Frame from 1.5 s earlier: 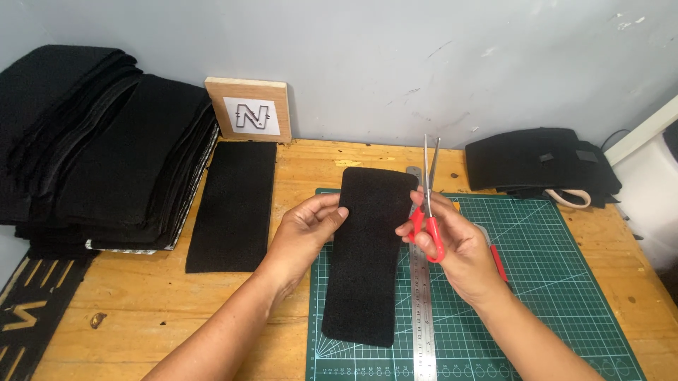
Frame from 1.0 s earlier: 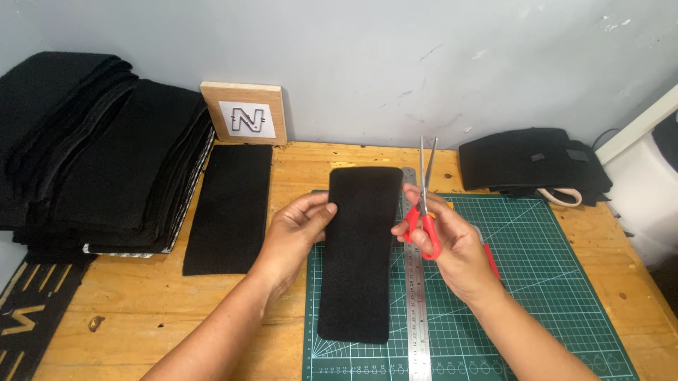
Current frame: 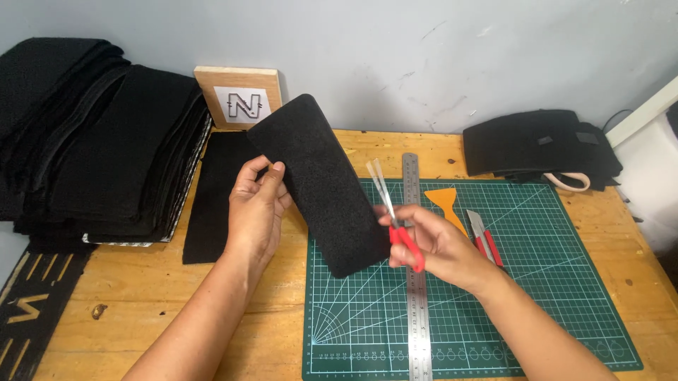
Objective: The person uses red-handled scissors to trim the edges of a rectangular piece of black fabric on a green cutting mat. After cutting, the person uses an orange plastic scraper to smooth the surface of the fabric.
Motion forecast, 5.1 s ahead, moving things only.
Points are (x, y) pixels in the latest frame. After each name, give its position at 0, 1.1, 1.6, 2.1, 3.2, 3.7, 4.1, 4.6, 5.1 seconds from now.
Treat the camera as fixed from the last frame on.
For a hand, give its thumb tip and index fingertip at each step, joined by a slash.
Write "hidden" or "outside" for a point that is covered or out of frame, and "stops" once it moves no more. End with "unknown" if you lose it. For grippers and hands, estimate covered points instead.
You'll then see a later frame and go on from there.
black fabric piece with rounded corners: (320, 186) (355, 232) (362, 236) (363, 237) (336, 272) (308, 259) (311, 261) (308, 265) (313, 272)
red-handled scissors: (394, 220) (411, 202) (413, 202) (413, 203) (426, 199) (392, 224) (385, 233) (383, 231) (377, 237)
left hand: (279, 167)/(273, 161) (320, 193)/(323, 182) (328, 197)/(330, 186) (327, 199)/(331, 187) (343, 211)/(352, 203) (351, 214)/(349, 206) (352, 215)/(352, 209) (349, 210)/(339, 214) (358, 217)/(344, 221)
right hand: (390, 250)/(382, 226) (399, 232)/(396, 199) (400, 232)/(399, 197) (402, 235)/(402, 201) (408, 228)/(410, 193) (386, 258)/(384, 222) (377, 269)/(372, 232) (382, 268)/(377, 229) (380, 275)/(375, 245)

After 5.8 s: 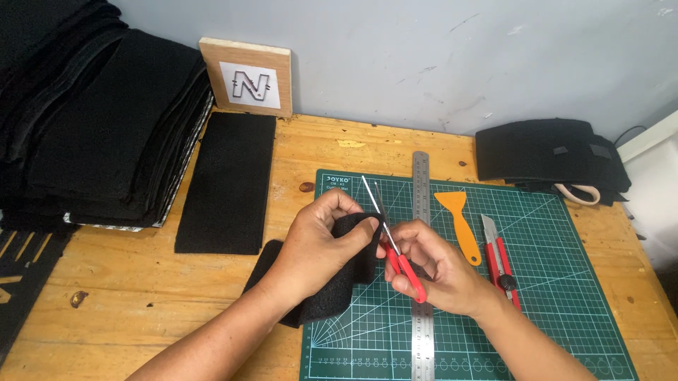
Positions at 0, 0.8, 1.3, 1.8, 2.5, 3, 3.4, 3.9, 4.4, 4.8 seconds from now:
left hand: (373, 220)/(358, 224) (374, 221)/(359, 223) (374, 222)/(359, 226) (376, 224)/(359, 228) (375, 224)/(360, 229) (380, 230)/(362, 231) (379, 230)/(362, 232) (378, 235)/(362, 235) stops
right hand: (395, 282)/(390, 252) (395, 284)/(390, 251) (394, 283)/(393, 253) (399, 285)/(396, 254) (403, 288)/(396, 253) (404, 292)/(399, 254) stops

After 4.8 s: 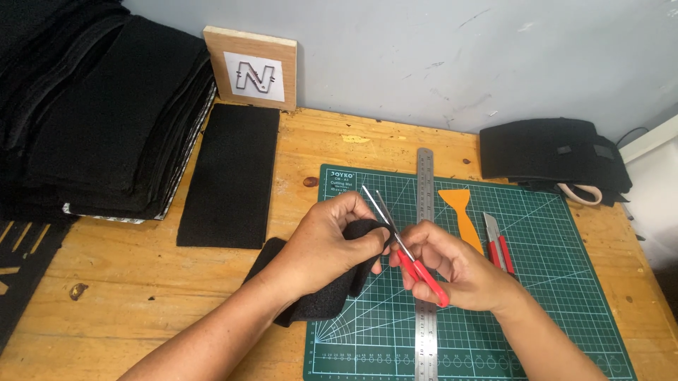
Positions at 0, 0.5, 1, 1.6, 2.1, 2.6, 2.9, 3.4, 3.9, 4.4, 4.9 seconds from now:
black fabric piece with rounded corners: (321, 276) (318, 274) (318, 271) (319, 274) (320, 274) (332, 262) (341, 255) (345, 249) (349, 239) (373, 234) (330, 165)
red-handled scissors: (402, 246) (408, 242) (411, 242) (404, 245) (401, 244) (429, 213) (431, 223) (432, 217) (432, 216) (432, 207) (440, 191)
left hand: (389, 234)/(371, 232) (385, 232)/(378, 228) (383, 227)/(377, 221) (387, 235)/(381, 231) (386, 234)/(380, 230) (380, 208)/(375, 202) (377, 199)/(372, 190) (363, 186)/(358, 176) (319, 167)/(321, 171) (374, 201)/(367, 171) (319, 149)/(314, 125)
right hand: (414, 293)/(405, 256) (411, 287)/(403, 256) (417, 285)/(403, 251) (414, 294)/(403, 259) (406, 291)/(400, 256) (423, 251)/(415, 219) (434, 276)/(419, 232) (426, 260)/(419, 221) (425, 254)/(416, 213) (424, 249)/(417, 206) (420, 223)/(433, 185)

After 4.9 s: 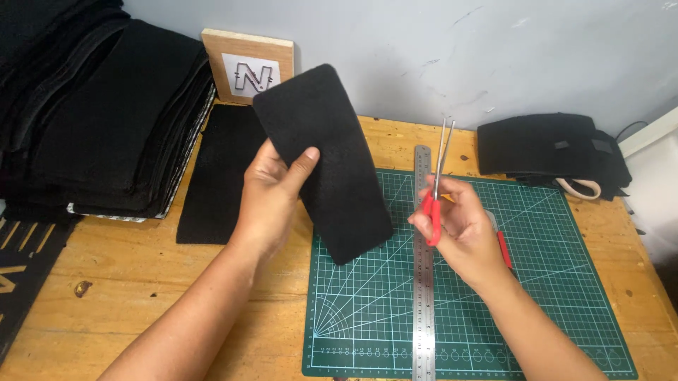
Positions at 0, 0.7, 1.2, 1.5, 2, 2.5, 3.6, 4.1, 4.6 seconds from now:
black fabric piece with rounded corners: (325, 164) (355, 212) (358, 226) (356, 251) (406, 209) (330, 174) (306, 318) (296, 308) (299, 312)
red-handled scissors: (435, 188) (426, 231) (429, 221) stops
orange plastic scraper: (453, 205) (453, 205) (453, 205) (453, 205) (475, 214) (493, 222) (490, 175) (395, 266) (366, 216)
left hand: (314, 149)/(309, 125) (343, 182)/(345, 168) (346, 178)/(358, 175) (338, 175)/(343, 151) (373, 226)/(374, 202) (310, 155)/(313, 145) (270, 310)/(275, 293) (260, 332)/(263, 317) (262, 341)/(266, 321)
right hand: (415, 220)/(428, 182) (423, 253)/(446, 248) (391, 249)/(392, 235) (384, 256)/(390, 251) (444, 197)/(445, 188) (443, 216)/(452, 208) (480, 201)/(481, 194) (426, 326)/(393, 282) (396, 275)/(359, 246)

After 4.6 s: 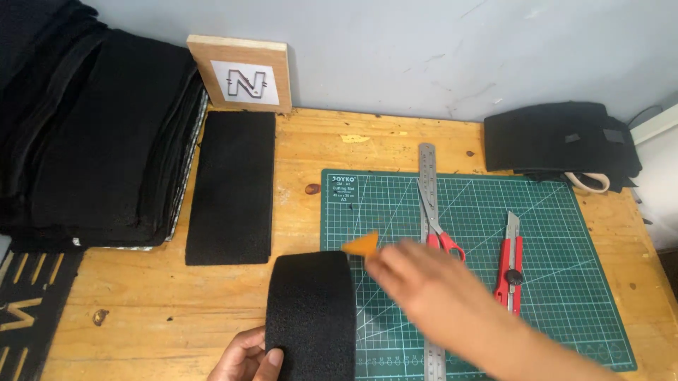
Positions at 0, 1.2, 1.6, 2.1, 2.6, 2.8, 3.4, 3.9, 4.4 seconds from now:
black fabric piece with rounded corners: (311, 326) (386, 292) (367, 280) (368, 288) stops
orange plastic scraper: (375, 253) (471, 187) (434, 288) (394, 330) (371, 257) (380, 170) (379, 248) (400, 179) (371, 233)
left hand: (278, 354)/(280, 334) (355, 278)/(348, 251) (374, 376)/(357, 316) outside/(369, 336) outside/(370, 335) outside/(370, 337) outside/(370, 336) outside/(372, 337) outside/(372, 336)
right hand: (405, 292)/(367, 267) (463, 184)/(455, 164) (432, 305)/(434, 288) (405, 351)/(388, 325) (367, 251)/(369, 255) (378, 170)/(380, 166) (381, 241)/(374, 248) (403, 168)/(399, 176) (375, 221)/(366, 228)

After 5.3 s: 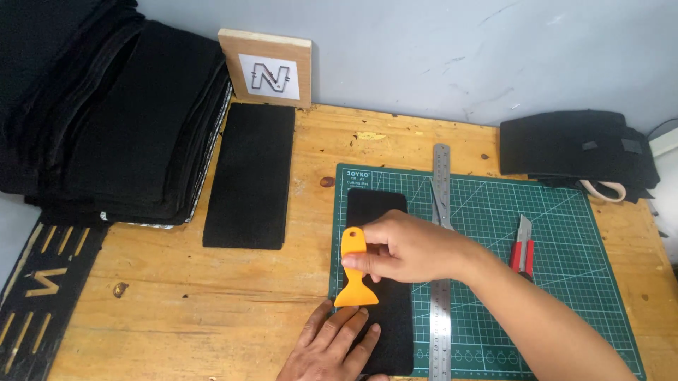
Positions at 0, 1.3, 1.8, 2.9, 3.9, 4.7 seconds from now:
black fabric piece with rounded corners: (378, 279) (378, 279) (369, 280) (363, 288) (382, 290) (367, 284)
orange plastic scraper: (355, 270) (395, 226) (396, 211) (452, 320) (446, 264) (421, 214)
left hand: (391, 377)/(378, 325) (391, 377)/(377, 325) (363, 369)/(374, 319) outside/(377, 308) (392, 354)/(405, 327) (397, 377)/(378, 309)
right hand: (345, 266)/(356, 273) (395, 214)/(395, 226) (403, 201)/(400, 218) (447, 282)/(423, 292) (435, 237)/(456, 257) (424, 203)/(419, 213)

